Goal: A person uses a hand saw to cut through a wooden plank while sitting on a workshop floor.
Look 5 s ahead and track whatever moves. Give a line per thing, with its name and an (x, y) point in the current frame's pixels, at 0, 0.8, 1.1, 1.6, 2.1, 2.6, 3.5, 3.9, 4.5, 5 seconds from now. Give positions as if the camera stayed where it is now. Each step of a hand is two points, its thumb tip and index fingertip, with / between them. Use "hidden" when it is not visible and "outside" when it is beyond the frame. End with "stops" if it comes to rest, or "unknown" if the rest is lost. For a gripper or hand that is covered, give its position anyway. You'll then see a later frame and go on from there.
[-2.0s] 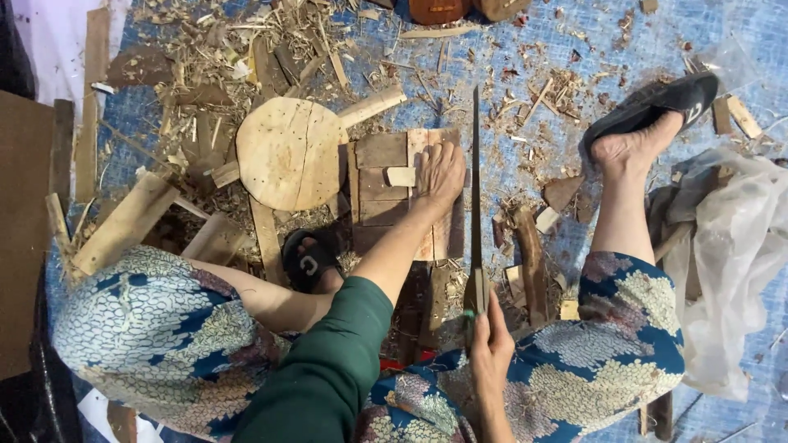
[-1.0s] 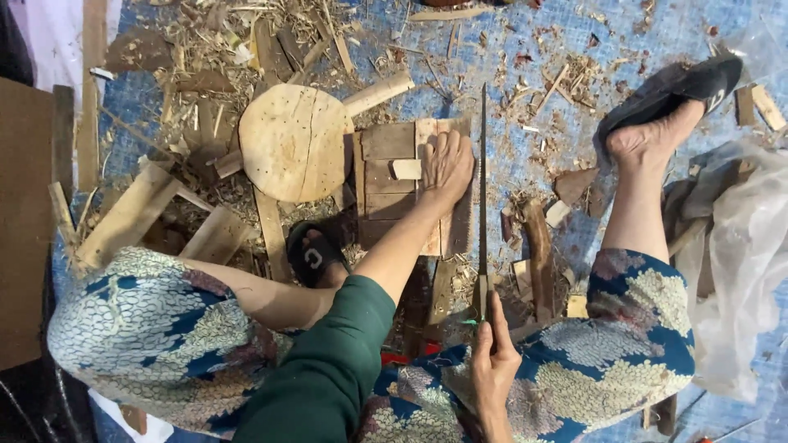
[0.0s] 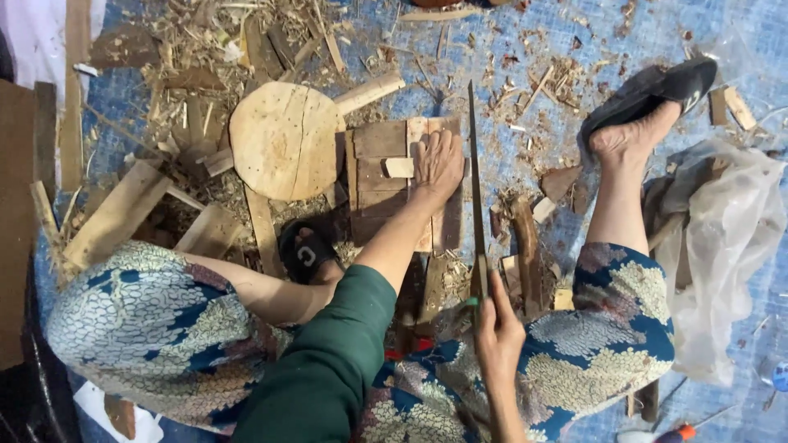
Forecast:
hand saw: (478, 214) (473, 216) (476, 213) (518, 233) (499, 237) (500, 238) (474, 212) (473, 201) (475, 224) (472, 224)
small pale wooden plank: (426, 167) (416, 162) (419, 161) (440, 147) (444, 160) (430, 172) (421, 174) stops
left hand: (459, 148)/(454, 147) (450, 141)/(447, 139) (442, 159)/(448, 144) (458, 134)/(460, 132) (470, 129)/(480, 139) (465, 180)/(466, 153) (457, 154)/(454, 150) stops
right hand: (483, 302)/(497, 273) (483, 311)/(499, 280) (482, 311)/(495, 281) (506, 315)/(521, 292) (496, 310)/(508, 289) (495, 312)/(508, 291) (474, 305)/(488, 279) (476, 286)/(490, 257) (479, 319)/(496, 285) (474, 321)/(494, 288)

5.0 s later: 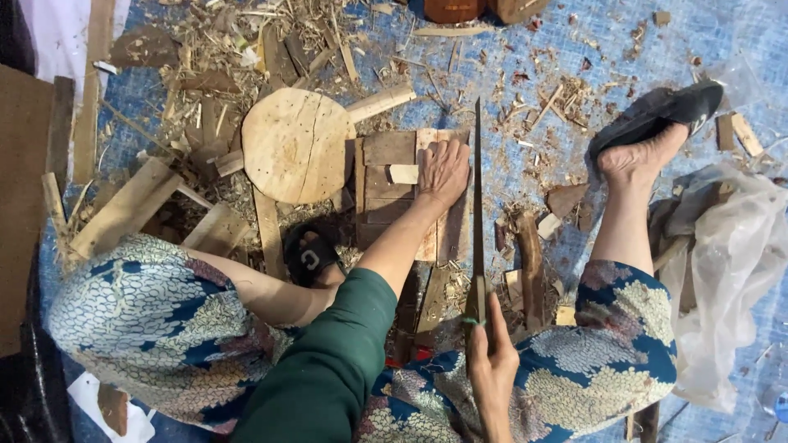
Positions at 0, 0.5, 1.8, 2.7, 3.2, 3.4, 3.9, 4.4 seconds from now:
hand saw: (478, 231) (484, 221) (475, 225) (480, 209) (479, 206) (481, 207) (480, 191) (479, 182)
right hand: (475, 329)/(497, 296) (484, 305)/(504, 273) (471, 320)/(491, 289) (475, 297)/(496, 269) (473, 295)/(484, 264) (481, 290)/(492, 259) (479, 266)/(491, 236) (477, 261)/(493, 231)

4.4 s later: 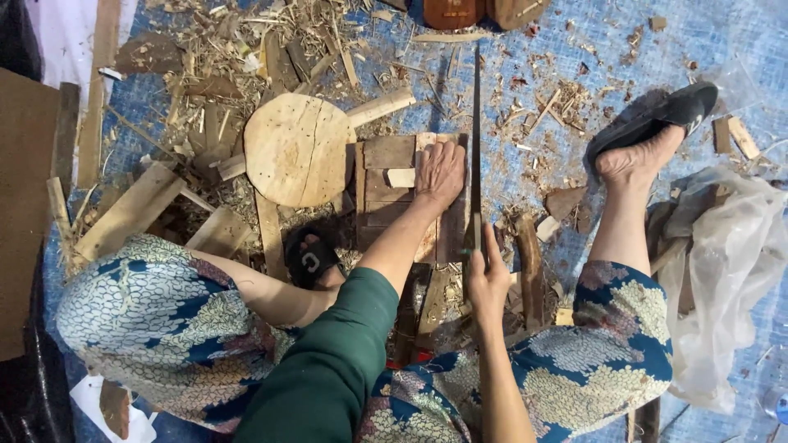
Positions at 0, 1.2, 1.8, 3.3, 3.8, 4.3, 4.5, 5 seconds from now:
hand saw: (477, 177) (482, 225) (506, 258) (501, 257) (504, 253) (501, 258) (500, 254) (484, 217)
small pale wooden plank: (427, 177) (432, 160) (468, 182) (482, 253) (443, 179) (436, 174) (434, 175) (428, 180)
left hand: (455, 159)/(455, 159) (454, 171)/(457, 147) (476, 147)/(499, 143) (491, 197)/(510, 224) (481, 170)/(473, 155) (469, 178)/(479, 161) (468, 162)/(464, 160) (464, 166)/(459, 162)
right hand: (475, 255)/(491, 226) (482, 318)/(496, 291) (495, 317)/(513, 297) (489, 314)/(508, 295) (492, 315)/(509, 295) (489, 319)/(504, 300) (488, 320)/(504, 298) (476, 303)/(493, 276)

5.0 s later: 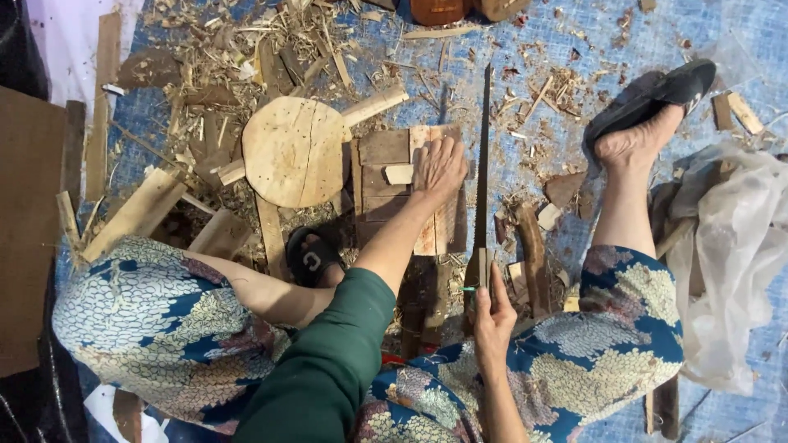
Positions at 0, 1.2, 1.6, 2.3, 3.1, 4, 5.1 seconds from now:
hand saw: (481, 204) (474, 174) (473, 184) (475, 209) (475, 180) (476, 209) (476, 204)
right hand: (478, 290)/(494, 263) (478, 254)/(487, 227) (477, 266)/(485, 239) (481, 298)/(490, 270) (481, 259)/(488, 232) (485, 297)/(499, 270) (487, 284)/(495, 254)

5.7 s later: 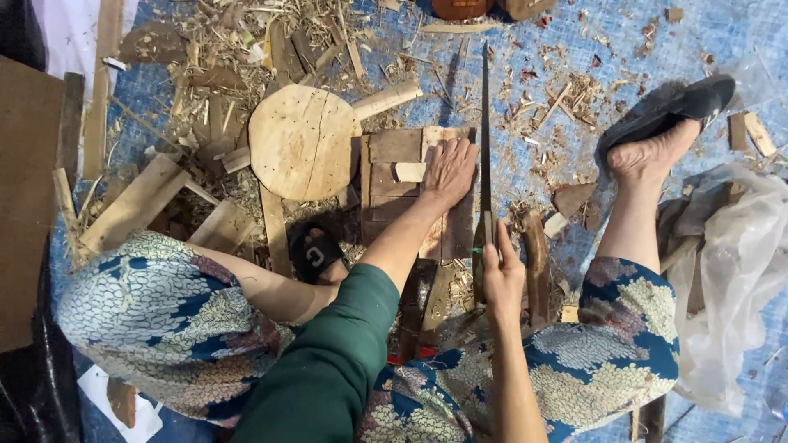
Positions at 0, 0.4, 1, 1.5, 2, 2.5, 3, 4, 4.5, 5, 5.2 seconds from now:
hand saw: (485, 175) (484, 181) (483, 192) (481, 198) (479, 207) (481, 212) (481, 214) (482, 214) (483, 217) (480, 213) (483, 166)
right hand: (492, 245)/(502, 218) (488, 261)/(502, 228) (485, 274)/(495, 242) (480, 280)/(488, 246) (480, 292)/(487, 258) (484, 301)/(495, 266) (483, 302)/(494, 269) (482, 303)/(495, 269) (486, 304)/(499, 266) (485, 301)/(496, 267) (485, 241)/(493, 209)

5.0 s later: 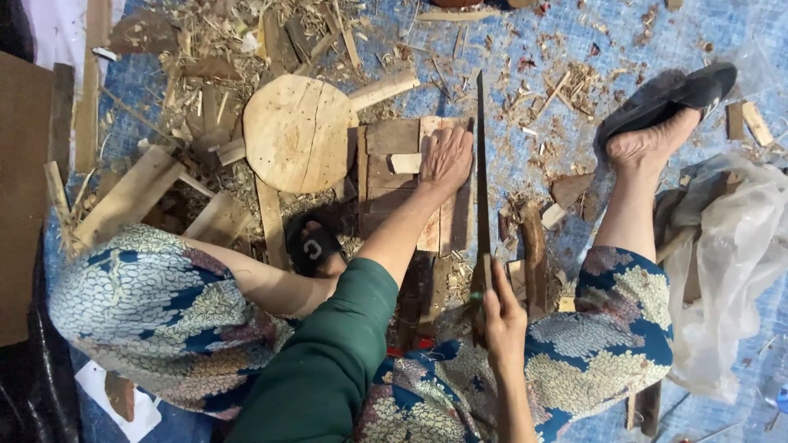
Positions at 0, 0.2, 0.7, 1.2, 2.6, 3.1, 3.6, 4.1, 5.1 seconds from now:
hand saw: (483, 207) (486, 159) (486, 160) (485, 161) (510, 215) (506, 211) (503, 211) (506, 209) (500, 219)
small pale wooden plank: (431, 162) (434, 163) (433, 165) (432, 165) (434, 172) (469, 206) (479, 206) (468, 211) (454, 175)
left hand: (463, 144)/(465, 145) (464, 148)/(466, 146) (468, 151)/(466, 152) (468, 152)/(465, 152) (463, 162)/(462, 152) (483, 145)/(502, 153) (481, 150)/(516, 154) (482, 158)/(505, 180) (482, 173)/(484, 162)
right hand: (486, 294)/(497, 261) (486, 234)/(495, 202) (486, 235)/(495, 206) (485, 235)/(492, 207) (493, 282)/(505, 255) (488, 277)/(501, 251) (481, 278)/(497, 251) stops

